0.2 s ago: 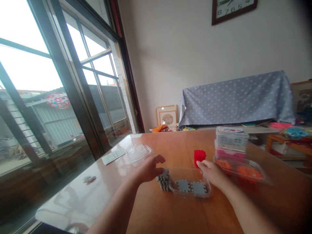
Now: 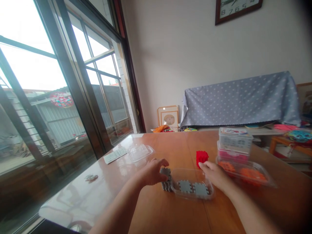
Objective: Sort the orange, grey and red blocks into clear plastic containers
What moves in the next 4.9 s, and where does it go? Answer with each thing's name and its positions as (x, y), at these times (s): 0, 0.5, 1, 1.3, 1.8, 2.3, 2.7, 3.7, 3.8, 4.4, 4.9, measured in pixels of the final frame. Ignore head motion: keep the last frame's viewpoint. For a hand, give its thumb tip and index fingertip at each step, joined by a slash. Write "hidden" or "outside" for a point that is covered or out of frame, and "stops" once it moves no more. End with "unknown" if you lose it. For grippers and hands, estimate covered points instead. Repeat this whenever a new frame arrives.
grey toothed square block: (165, 172) (173, 170) (187, 181) (189, 187) (190, 186) hidden hidden (183, 185) stops
left hand: (165, 179)/(168, 167) (176, 178)/(176, 168) (189, 190)/(189, 178) (185, 183)/(191, 183) (189, 186)/(193, 185) (196, 190)/(197, 184) (199, 194)/(199, 185) unknown

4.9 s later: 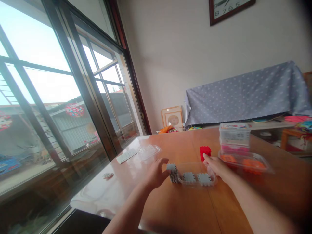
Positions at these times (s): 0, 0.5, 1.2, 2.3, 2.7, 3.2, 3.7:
grey toothed square block: (171, 167) (172, 169) (201, 174) (205, 177) stops
grey toothed square block: hidden hidden (173, 168) (173, 168) (173, 168) (173, 166) (192, 171)
left hand: (168, 172)/(169, 163) (171, 173)/(173, 163) (202, 179)/(202, 170) (194, 170)/(199, 170) (175, 165)/(177, 161) (173, 171)/(175, 163) (195, 177)/(195, 170)

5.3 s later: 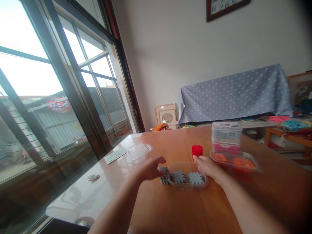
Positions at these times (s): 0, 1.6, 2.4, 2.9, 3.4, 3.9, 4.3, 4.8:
grey toothed square block: (164, 171) (195, 175) (196, 177) stops
grey toothed square block: hidden (164, 172) (164, 172) (165, 172) (165, 171) (163, 165) stops
left hand: (161, 174)/(165, 163) (196, 175)/(195, 170) (165, 167)/(167, 161) (163, 178)/(166, 168) (163, 178)/(166, 168) (158, 168)/(162, 162) (157, 166)/(161, 162) unknown

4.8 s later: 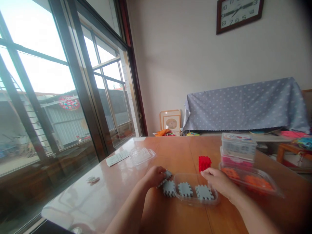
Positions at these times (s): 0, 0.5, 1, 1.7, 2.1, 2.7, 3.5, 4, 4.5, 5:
grey toothed square block: (167, 174) (167, 174) (167, 174) (167, 174) (167, 174) (167, 174) (164, 170) (162, 167) (171, 178) (174, 182)
grey toothed square block: (162, 183) (162, 183) (162, 185) (165, 183) (167, 183) (169, 185) stops
right hand: (202, 172)/(204, 179) (201, 171)/(205, 179) (201, 169)/(204, 178) (201, 170)/(204, 178) (202, 170)/(205, 178) (202, 171)/(205, 178) (202, 170)/(205, 178) (204, 169)/(204, 171) (183, 180)/(180, 166) (177, 189)/(170, 175)

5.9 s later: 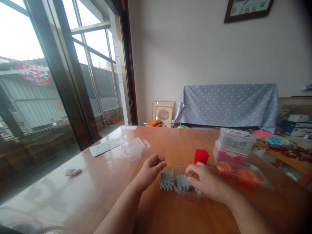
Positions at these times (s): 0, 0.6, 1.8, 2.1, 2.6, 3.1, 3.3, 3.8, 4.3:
grey toothed square block: (166, 177) (167, 177) (192, 173) (203, 180) (203, 184) stops
grey toothed square block: hidden hidden hidden (175, 179) (175, 179) (175, 179) (171, 179) (170, 181) (167, 174)
left hand: (167, 163)/(165, 163) (163, 187)/(166, 171) (189, 181)/(191, 172) (202, 188)/(201, 177) (200, 184)/(201, 178) (170, 172)/(172, 168) (165, 187)/(169, 173) (166, 188)/(168, 172) (165, 178)/(167, 170)
right hand: (190, 179)/(188, 178) (198, 164)/(194, 162) (208, 152)/(202, 158) (209, 151)/(204, 160) (209, 150)/(204, 159) (207, 152)/(203, 159) (206, 153)/(202, 159) stops

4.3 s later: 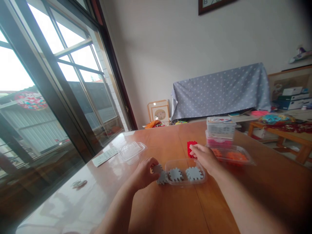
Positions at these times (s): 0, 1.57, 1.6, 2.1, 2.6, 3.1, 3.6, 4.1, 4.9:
grey toothed square block: (157, 170) (178, 174) (178, 175) (175, 174) (175, 174) hidden hidden hidden hidden
grey toothed square block: (162, 177) hidden hidden (161, 175) (159, 172) (174, 169) (175, 175) stops
left hand: (158, 174)/(159, 166) (172, 174)/(180, 174) (172, 174)/(180, 174) (158, 180)/(161, 169) (155, 179)/(158, 170) (173, 178)/(174, 168) (167, 174)/(172, 168) (162, 172)/(166, 166) (158, 183)/(159, 172)

